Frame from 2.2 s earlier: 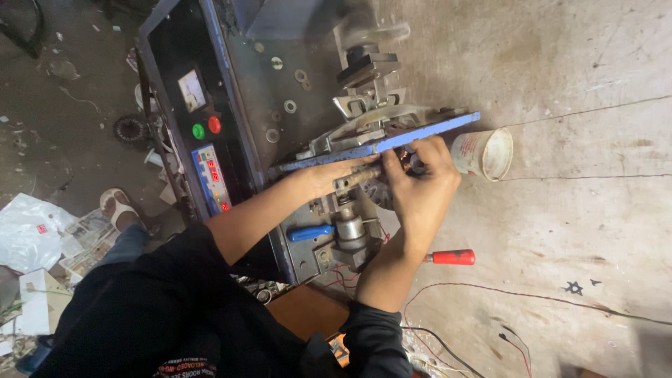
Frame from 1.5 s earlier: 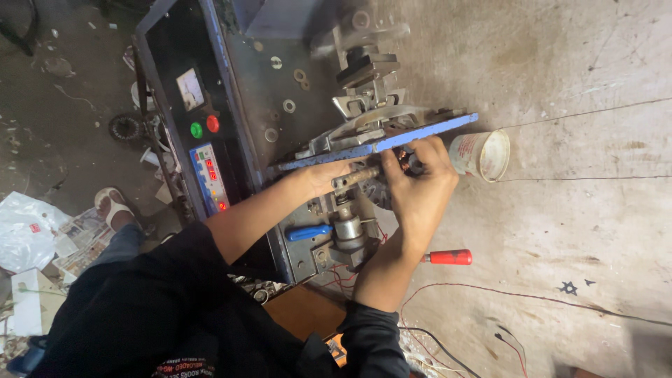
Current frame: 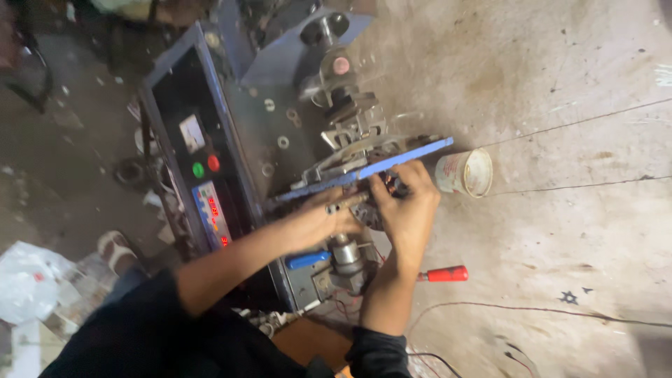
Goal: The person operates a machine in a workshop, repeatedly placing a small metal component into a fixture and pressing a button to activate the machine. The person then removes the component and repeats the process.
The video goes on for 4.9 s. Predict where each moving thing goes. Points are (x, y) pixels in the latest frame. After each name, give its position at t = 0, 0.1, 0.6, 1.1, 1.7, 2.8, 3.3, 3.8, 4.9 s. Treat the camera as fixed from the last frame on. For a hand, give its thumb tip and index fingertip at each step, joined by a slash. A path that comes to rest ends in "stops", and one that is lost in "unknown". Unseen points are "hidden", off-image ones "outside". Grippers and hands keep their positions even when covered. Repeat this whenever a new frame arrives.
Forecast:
slotted metal stator with shaft and copper windings: (376, 196) (375, 199) (376, 197) (373, 203) (364, 205) (368, 202) (365, 207) (368, 217) (368, 216)
left hand: (340, 191)/(361, 194) (339, 226)/(356, 218) (379, 63)/(388, 61) (431, 56)/(401, 52) (304, 75)/(287, 76) (359, 215)/(351, 181) (354, 216)/(356, 191) (343, 235)/(353, 197) (355, 189)/(366, 184)
right hand: (375, 175)/(386, 162) (376, 178)/(388, 164) (372, 183)/(384, 167) (370, 188)/(383, 172) (366, 188)/(376, 170) (372, 192)/(388, 173) (362, 206)/(381, 191) (368, 219)/(375, 217) (375, 201)/(379, 191)

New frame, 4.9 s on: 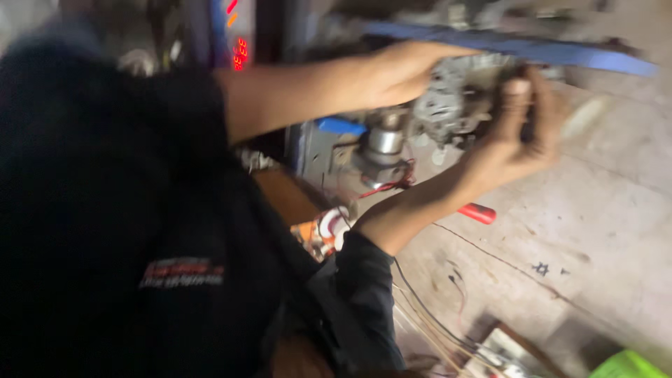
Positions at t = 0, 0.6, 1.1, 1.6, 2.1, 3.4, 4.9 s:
slotted metal stator with shaft and copper windings: (470, 100) (488, 89) (492, 85) (490, 93) (497, 107) (506, 103) (503, 101)
left hand: (472, 51)/(487, 52) (488, 39)/(503, 19) (495, 34)/(513, 24) (449, 71)/(453, 67) (229, 9)/outside (500, 65)/(516, 47) (480, 65)/(490, 53)
right hand: (516, 84)/(530, 73) (521, 67)/(536, 54) (529, 56)/(543, 46) (519, 63)/(539, 56) (519, 83)/(540, 76) (547, 71)/(578, 60) (570, 82)/(601, 69)

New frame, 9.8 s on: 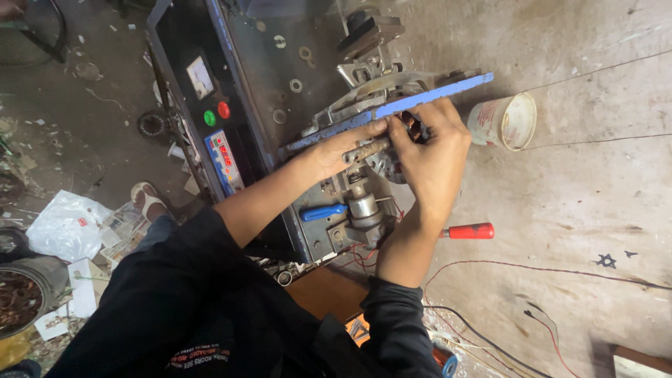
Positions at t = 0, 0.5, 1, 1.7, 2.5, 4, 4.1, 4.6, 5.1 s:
left hand: (377, 128)/(384, 117) (377, 130)/(383, 118) (375, 130)/(384, 118) (378, 132)/(385, 120) (376, 120)/(387, 112) outside outside outside outside

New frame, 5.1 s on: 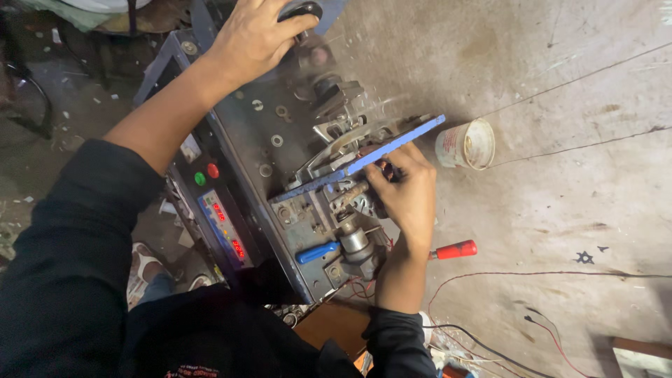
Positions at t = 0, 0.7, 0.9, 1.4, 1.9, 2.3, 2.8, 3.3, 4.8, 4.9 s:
slotted metal stator with shaft and copper windings: (370, 187) (368, 188) (369, 190) (369, 191) (366, 186) (368, 190) (373, 206) (366, 210) (367, 184) (369, 183)
left hand: (288, 42)/(307, 25) (284, 39)/(304, 30) (282, 55)/(308, 30) (278, 114)/(225, 77) (355, 202)/(342, 169) (358, 208)/(343, 174) (365, 220)/(362, 188) (354, 223)/(340, 182) (353, 163)/(355, 148) (353, 160)/(356, 148)
right hand: (369, 166)/(369, 147) (367, 167)/(370, 149) (367, 169)/(370, 152) (366, 171)/(373, 155) (363, 171)/(371, 155) (360, 173)/(367, 156) (374, 200)/(397, 190) (366, 198)/(376, 186) (358, 179)/(362, 167) (359, 177)/(362, 166)

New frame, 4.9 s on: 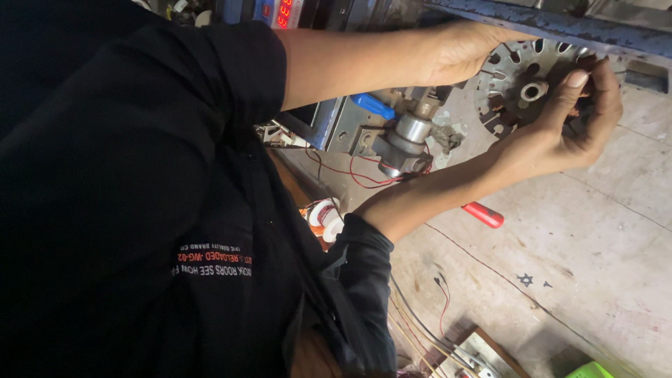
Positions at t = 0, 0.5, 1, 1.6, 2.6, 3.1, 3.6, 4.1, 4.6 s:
slotted metal stator with shaft and copper windings: (536, 85) (568, 90) (569, 101) (580, 103) (553, 103) (549, 102) stops
left hand: (533, 36)/(539, 22) (439, 43)/(426, 43) outside outside (543, 65)/(555, 56) (538, 62)/(550, 55) (524, 57)/(532, 55) stops
right hand: (583, 72)/(609, 62) (603, 62)/(632, 60) (604, 68)/(633, 67) (620, 68)/(653, 71) (619, 76)/(655, 80) (623, 79)/(658, 81) (625, 80)/(662, 80) (628, 82)/(668, 80) (626, 80)/(659, 81)

